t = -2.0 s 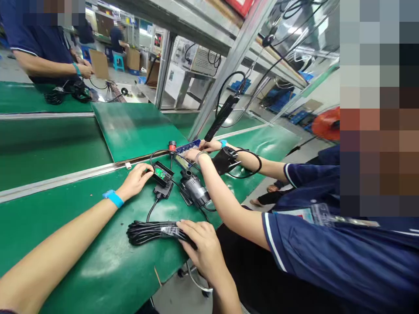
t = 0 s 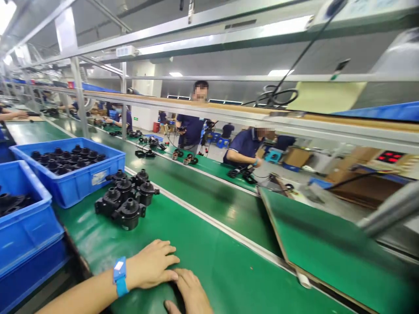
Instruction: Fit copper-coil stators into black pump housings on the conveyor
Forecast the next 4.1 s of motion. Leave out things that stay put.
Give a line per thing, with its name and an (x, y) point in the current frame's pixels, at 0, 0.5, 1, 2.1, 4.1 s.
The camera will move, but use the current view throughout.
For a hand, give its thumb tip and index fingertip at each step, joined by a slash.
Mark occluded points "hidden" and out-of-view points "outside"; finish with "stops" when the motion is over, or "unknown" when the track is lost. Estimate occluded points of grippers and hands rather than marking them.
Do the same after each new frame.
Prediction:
left hand: (177, 281)/(178, 262) (176, 265)/(188, 250) (175, 265)/(186, 250) (175, 264)/(186, 249) (174, 261)/(184, 244)
right hand: (164, 308)/(164, 278) (165, 295)/(160, 279) (159, 312)/(160, 280) (161, 311)/(160, 281) (351, 205)/(366, 224)

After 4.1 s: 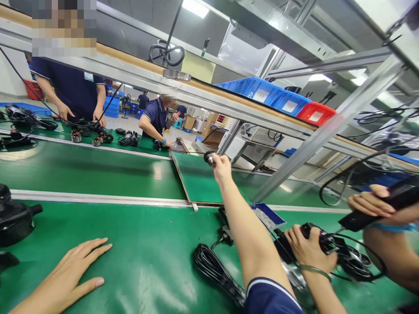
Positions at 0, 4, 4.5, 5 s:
copper-coil stator: (211, 160) hidden hidden outside
black end cap with cable: hidden (69, 305) (69, 305) outside
black power adapter with coiled cord: hidden (186, 169) (211, 183) (203, 188)
right hand: (212, 153)/(217, 162) (183, 173)/(187, 165) (208, 189)/(210, 179) outside/(79, 292)

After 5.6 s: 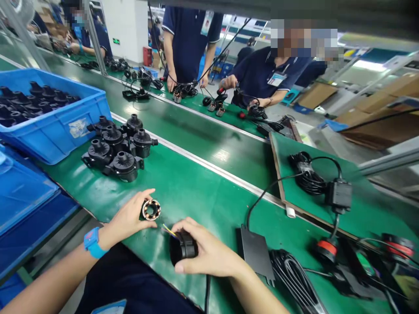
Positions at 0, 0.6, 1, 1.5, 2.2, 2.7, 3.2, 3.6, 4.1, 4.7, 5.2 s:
copper-coil stator: (151, 209) (161, 232) (162, 224) (180, 221) (169, 221) (157, 208) (166, 221) (162, 218) (164, 222) (160, 219) hidden
black end cap with cable: (183, 247) (186, 263) (194, 250) (204, 233) (189, 236) (179, 238) (219, 256) (190, 215) (184, 199) (180, 200) (181, 204)
black pump housing: (124, 166) (130, 161) (139, 189) (153, 208) (165, 219) (157, 205) (166, 217) (159, 219) (163, 224) (161, 223) (171, 219)
left hand: (157, 227)/(154, 191) (136, 174)/(148, 174) (149, 199)/(133, 179) (160, 220)/(147, 195) (170, 225)/(161, 206) (170, 217)/(150, 191) (176, 237)/(165, 205) (166, 232)/(171, 225) (170, 231)/(171, 216) (169, 232)/(171, 228) (171, 234)/(173, 228)
right hand: (176, 275)/(174, 239) (199, 282)/(173, 251) (162, 257)/(172, 205) (177, 241)/(191, 206) (167, 241)/(180, 208) outside (233, 278)/(212, 215) (199, 236)/(193, 200) (169, 212)/(196, 173) (172, 218)/(175, 179) (184, 222)/(179, 182)

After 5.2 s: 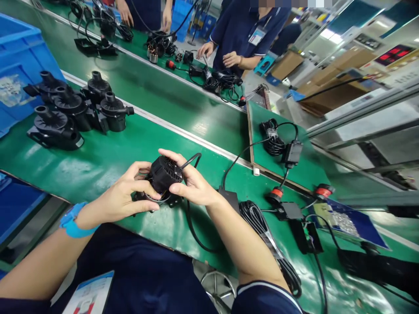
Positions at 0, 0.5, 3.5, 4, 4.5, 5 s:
black end cap with cable: (165, 174) (153, 191) hidden (270, 193) stops
black pump housing: (156, 191) (141, 199) hidden (223, 180) stops
black power adapter with coiled cord: (293, 153) (293, 153) (293, 153) (293, 153) (269, 150) (275, 162)
red and black plug connector: (276, 194) (276, 194) (282, 183) (277, 189) (283, 201) (392, 288)
left hand: (156, 205)/(158, 199) (172, 220)/(177, 150) unknown
right hand: (169, 192)/(161, 152) (157, 213)/(148, 172) (300, 170)/(293, 175) (286, 169)/(283, 167) (295, 185)/(278, 174) (359, 260)/(339, 228)

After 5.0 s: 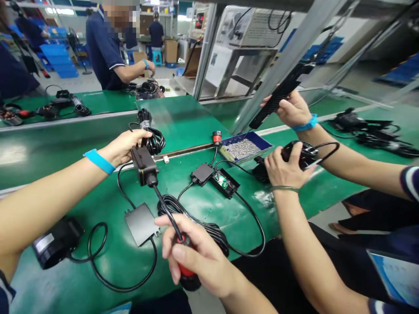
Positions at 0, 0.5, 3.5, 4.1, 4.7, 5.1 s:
coiled black power cable: (198, 227) (198, 227) (239, 191) (250, 213) stops
black end cap with cable: (49, 249) (49, 249) (192, 192) (200, 191) (210, 196) (209, 189)
black pump housing: (59, 242) (59, 242) (183, 178) (196, 179) (208, 185) (208, 179)
black power adapter with coiled cord: (144, 163) (136, 210) (139, 205) (139, 205) (147, 203) (161, 225)
red and black plug connector: (187, 264) (185, 254) (187, 275) stops
flat gray control box: (142, 224) (142, 224) (142, 224) (142, 224) (142, 224) (143, 268)
left hand: (153, 135)/(150, 137) (144, 183)/(144, 171) (196, 199)/(182, 146) (98, 192)/(87, 176) (142, 198)/(140, 181) (156, 222)/(152, 199)
right hand: (171, 247)/(156, 220) (176, 248)/(173, 231) (238, 205)/(246, 189) (193, 195)/(202, 174) (206, 197)/(204, 182) (203, 193)/(200, 181)

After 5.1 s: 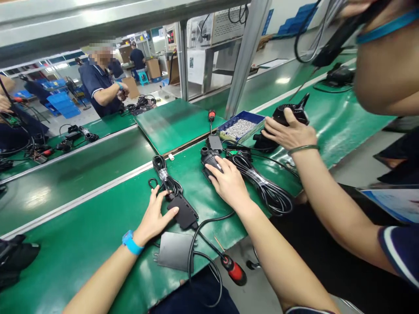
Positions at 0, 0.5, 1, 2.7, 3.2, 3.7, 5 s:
black end cap with cable: (216, 170) (215, 167) (224, 170) stops
black power adapter with coiled cord: (182, 211) (210, 209) (207, 200) stops
flat gray control box: (175, 250) (190, 251) (199, 247) hidden hidden hidden hidden
black pump housing: hidden hidden hidden (86, 253) (102, 243) (77, 254) (73, 255)
copper-coil stator: hidden hidden hidden (163, 128) (154, 142) (138, 164) (113, 287)
black end cap with cable: hidden hidden hidden (149, 127) (149, 127) hidden (168, 266)
left hand: (177, 208)/(169, 193) (209, 206)/(200, 187) (197, 190)/(191, 175) (30, 267)/(23, 266) (63, 250)/(74, 248) (52, 269)/(45, 264) (119, 305)/(110, 265)
right hand: (212, 175)/(207, 166) (212, 174)/(208, 165) (203, 288)/(206, 254) (160, 132)/(163, 128) unknown

